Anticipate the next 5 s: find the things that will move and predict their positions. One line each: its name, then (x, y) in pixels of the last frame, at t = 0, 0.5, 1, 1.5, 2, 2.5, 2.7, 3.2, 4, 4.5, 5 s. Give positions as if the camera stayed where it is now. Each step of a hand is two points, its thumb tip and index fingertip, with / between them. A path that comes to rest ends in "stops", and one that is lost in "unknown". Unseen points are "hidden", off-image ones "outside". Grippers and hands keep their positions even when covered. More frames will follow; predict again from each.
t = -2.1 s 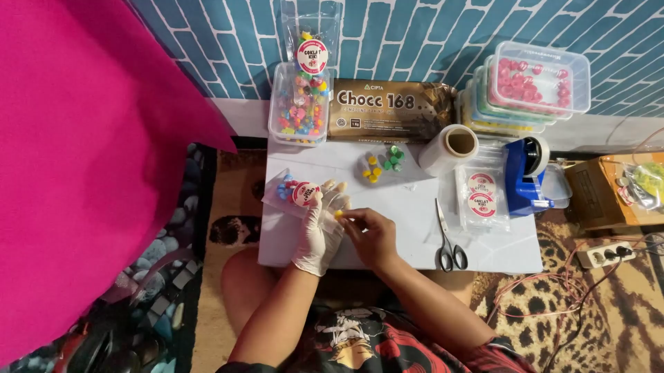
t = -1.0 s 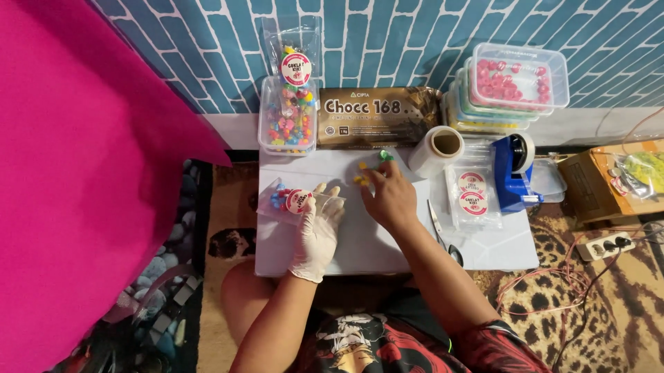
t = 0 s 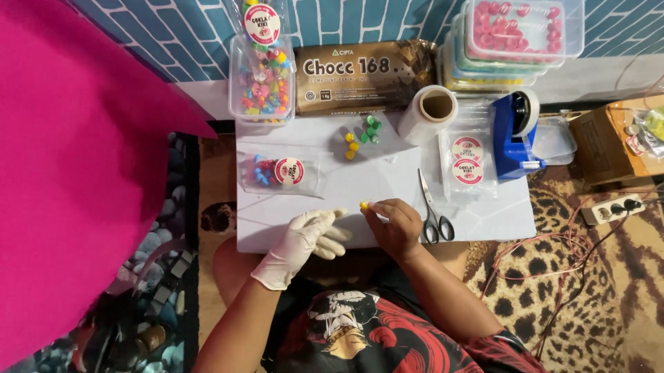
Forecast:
black-handled scissors: (432, 212) (432, 212) (432, 212) (432, 212) (432, 212) (432, 212) (432, 212) (436, 217) (431, 238) (404, 255) (394, 249)
yellow wrapped candy: (364, 206) (355, 205) (358, 210) (363, 209) (367, 212) (357, 218) (362, 216) (357, 213) (362, 215) (372, 222) (377, 224)
left hand: (333, 215)/(344, 213) (366, 200)/(364, 191) (363, 215)/(356, 189) (369, 211)/(363, 200) (363, 211)/(363, 201) (368, 219)/(363, 204) (368, 214)/(365, 205) (366, 219)/(356, 201) (373, 219)/(354, 189) (386, 225)/(359, 192) (387, 236)/(362, 199)
right hand: (363, 206)/(368, 206) (358, 211)/(365, 207) (365, 212)/(363, 204) (367, 211)/(368, 206) (375, 209)/(373, 206) (368, 215)/(365, 211) (369, 216)/(366, 211) (430, 224)/(434, 220) (437, 258)/(444, 252) (395, 297)/(411, 270) (382, 286)/(407, 262)

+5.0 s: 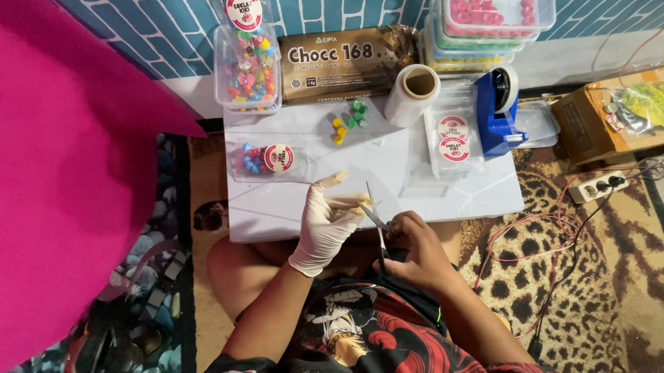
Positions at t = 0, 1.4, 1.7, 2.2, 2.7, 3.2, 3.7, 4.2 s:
black-handled scissors: (382, 227) (402, 196) (389, 194) stops
yellow wrapped candy: (362, 201) (344, 197) (344, 198) (341, 203) (340, 201) (346, 202) (357, 189) (341, 198)
left hand: (373, 212)/(346, 178) (348, 197)/(331, 171) (351, 200)/(331, 171) (346, 205)/(328, 176) (345, 203)/(328, 175) (345, 205)/(333, 177) (328, 192)/(331, 179) (344, 201)/(342, 192)
right hand: (372, 263)/(395, 239) (405, 213)/(421, 212) (393, 201)/(395, 195) (373, 163)/(374, 157) (365, 176)/(364, 171) (341, 208)/(342, 195) (358, 192)/(356, 188) (342, 203)/(339, 194)

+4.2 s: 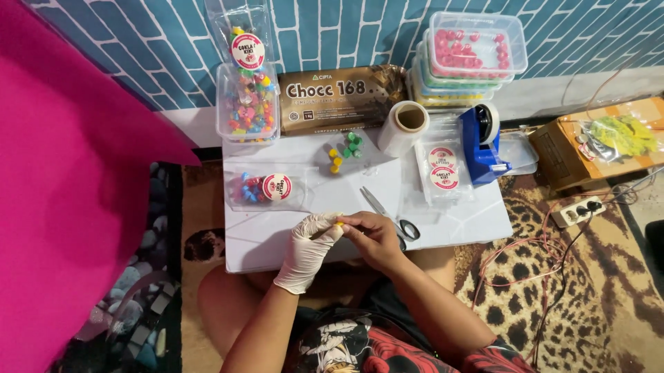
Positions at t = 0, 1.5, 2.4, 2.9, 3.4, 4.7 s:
yellow wrapped candy: (339, 223) (340, 226) (358, 231) (364, 249) (362, 257) (363, 258)
piece of clear tape: hidden (503, 166) (391, 244) (373, 248) hidden hidden
left hand: (343, 225)/(340, 216) (342, 227)/(343, 227) (367, 234)/(361, 227) (362, 250)/(361, 259) (366, 260)/(364, 247) (361, 260)/(363, 253)
right hand: (341, 228)/(338, 218) (504, 173)/(512, 163) (399, 248)/(414, 243) (374, 255)/(390, 252) (374, 261)/(392, 255) (360, 265)/(378, 257)

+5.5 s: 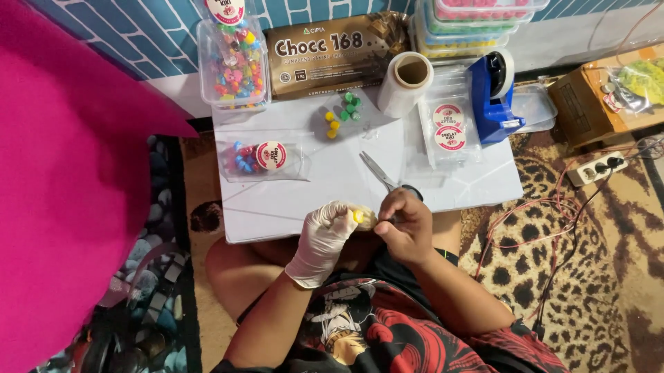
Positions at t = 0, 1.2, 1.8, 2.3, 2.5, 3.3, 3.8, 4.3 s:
small clear labelled bag with blue and red candies: (264, 156) (264, 156) (264, 156) (264, 156) (264, 156) (264, 156) (251, 174) (260, 174)
yellow wrapped candy: (358, 216) (361, 223) (357, 225) (356, 225) (355, 220) (312, 159) (308, 174) (320, 182)
left hand: (361, 213)/(366, 213) (369, 225)/(366, 207) (366, 234)/(358, 204) (362, 223)/(358, 215) (367, 232)/(356, 205) (287, 203)/(281, 184) (250, 198)/(272, 163) (248, 173)/(277, 149)
right hand: (375, 225)/(386, 219) (356, 223)/(359, 233) (357, 230)/(356, 232) (351, 228)/(355, 233) (354, 222)/(355, 227) (311, 157)/(312, 164) (311, 167)/(306, 171) (324, 183)/(321, 184)

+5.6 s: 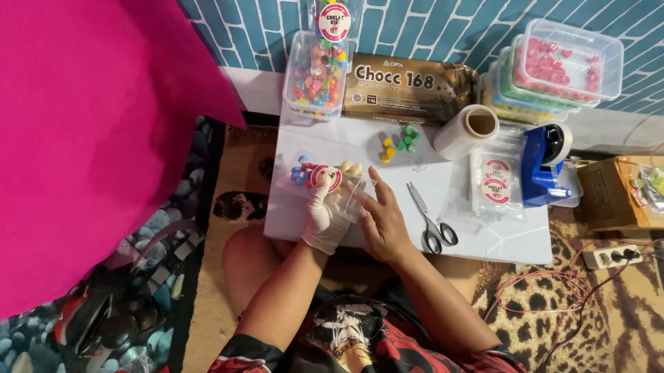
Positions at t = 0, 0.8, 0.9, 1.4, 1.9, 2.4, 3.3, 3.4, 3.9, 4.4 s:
yellow wrapped candy: (385, 159) (385, 156) (384, 155) (376, 191) (394, 191) (384, 199) (420, 202) (424, 202) (411, 215) (426, 203)
left hand: (330, 171)/(328, 166) (319, 174)/(340, 158) (320, 175)/(340, 159) (321, 173)/(341, 158) (321, 175)/(343, 161) (323, 176)/(342, 161) stops
right hand: (362, 211)/(348, 185) (381, 159)/(397, 161) (381, 156)/(393, 160) (374, 192)/(381, 194) (391, 194)/(396, 193) (385, 202)/(383, 201) (421, 207)/(433, 179) (425, 208)/(430, 181) (405, 221)/(406, 206) (415, 211)/(423, 193)

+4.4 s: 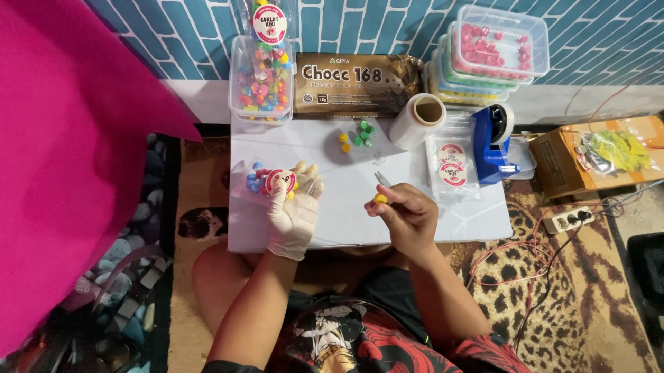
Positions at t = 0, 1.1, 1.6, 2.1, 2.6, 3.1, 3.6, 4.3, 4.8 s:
yellow wrapped candy: (381, 199) (385, 203) (395, 188) (390, 193) (382, 203) (339, 207) hidden hidden hidden
yellow wrapped candy: (345, 147) (345, 147) (345, 147) (345, 147) (345, 147) (345, 147) (345, 147) (345, 147) (351, 169)
left hand: (277, 182)/(294, 166) (278, 182)/(294, 166) (277, 181)/(294, 166) (279, 182)/(290, 167) (278, 182)/(294, 167) (282, 182)/(298, 167) (296, 173)/(290, 166) (276, 180)/(291, 162) (280, 183)/(300, 165)
right hand: (373, 207)/(377, 189) (376, 210)/(385, 191) (393, 196)/(400, 178) (386, 199)/(386, 181) (372, 214)/(383, 195) (341, 213)/(342, 198) (315, 201)/(317, 206) (350, 163)/(350, 150) (341, 172)/(347, 166)

